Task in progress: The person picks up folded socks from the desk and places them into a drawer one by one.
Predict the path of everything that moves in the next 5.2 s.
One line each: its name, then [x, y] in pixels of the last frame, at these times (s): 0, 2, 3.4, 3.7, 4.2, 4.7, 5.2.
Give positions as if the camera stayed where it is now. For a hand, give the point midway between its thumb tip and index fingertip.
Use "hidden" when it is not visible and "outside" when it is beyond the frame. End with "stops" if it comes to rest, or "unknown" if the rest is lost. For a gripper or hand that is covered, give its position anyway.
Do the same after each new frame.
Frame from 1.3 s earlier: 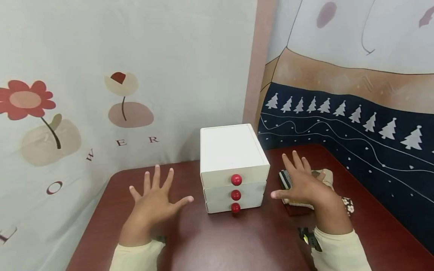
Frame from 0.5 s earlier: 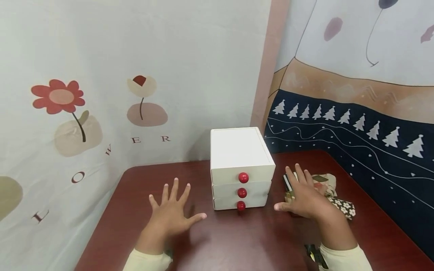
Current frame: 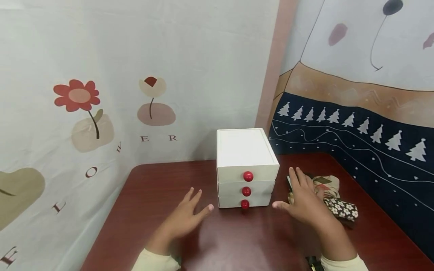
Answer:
white drawer with red knob: [248, 173] [249, 178] [252, 197] stops
right hand: [275, 186] [243, 184] [246, 204] [248, 205] [285, 194] [303, 184] [298, 193]

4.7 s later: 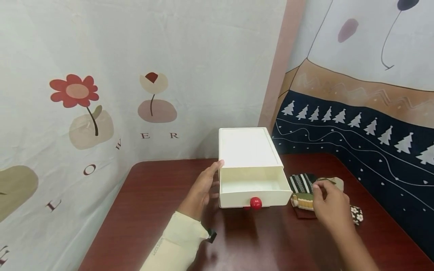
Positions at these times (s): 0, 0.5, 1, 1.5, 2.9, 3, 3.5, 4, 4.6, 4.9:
folded green and yellow striped socks: [304, 202] [302, 201] [299, 203] [301, 207] [307, 196] [307, 194] [307, 186] [310, 179] [285, 167] [265, 167]
right hand: [308, 187] [301, 195] [302, 203] [299, 206] [299, 194] [299, 192] [299, 184] [301, 176] [276, 164] [256, 167]

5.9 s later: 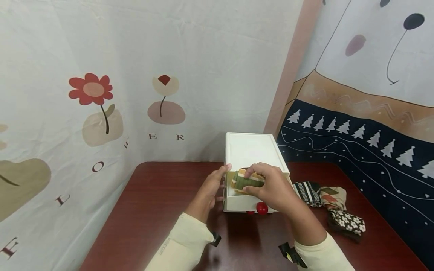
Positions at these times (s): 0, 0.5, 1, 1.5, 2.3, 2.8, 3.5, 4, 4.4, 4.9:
folded green and yellow striped socks: [248, 181] [243, 184] [244, 184] [239, 184] stops
right hand: [239, 185] [235, 186] [241, 183] [234, 186] [247, 177] [293, 166] [331, 190] [340, 206] [340, 216] [338, 223]

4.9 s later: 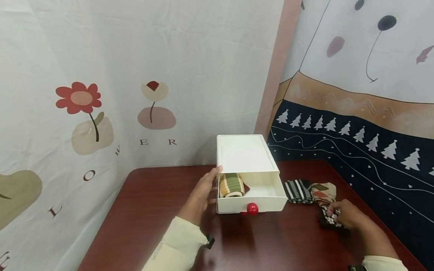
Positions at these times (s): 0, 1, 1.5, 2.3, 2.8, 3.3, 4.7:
folded dark socks with white flowers: [332, 217] [335, 225] [333, 224] [328, 209] [320, 195] [311, 180] [263, 172]
right hand: [329, 218] [324, 224] [321, 222] [317, 207] [311, 197] [301, 181] [260, 176]

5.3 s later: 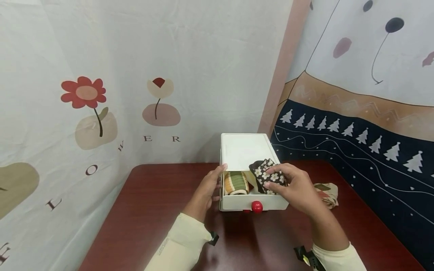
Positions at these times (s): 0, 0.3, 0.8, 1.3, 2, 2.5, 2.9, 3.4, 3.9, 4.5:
right hand: [260, 180] [259, 181] [259, 184] [259, 187] [254, 185] [255, 190] [255, 189] [258, 188] [257, 209] [254, 213]

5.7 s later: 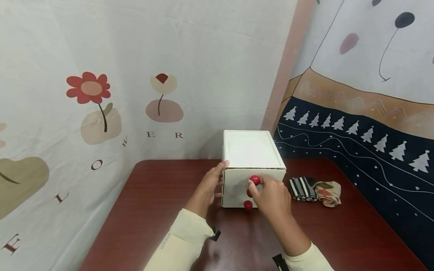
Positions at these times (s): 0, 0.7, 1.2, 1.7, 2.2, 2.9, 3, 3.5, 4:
white drawer with red knob: [243, 191] [243, 191] [243, 191] [247, 190] [248, 191] [250, 196] [250, 198] [251, 202] [252, 208]
right hand: [250, 188] [248, 184] [242, 192] [244, 196] [245, 198] [246, 203] [247, 205] [248, 211] [249, 217]

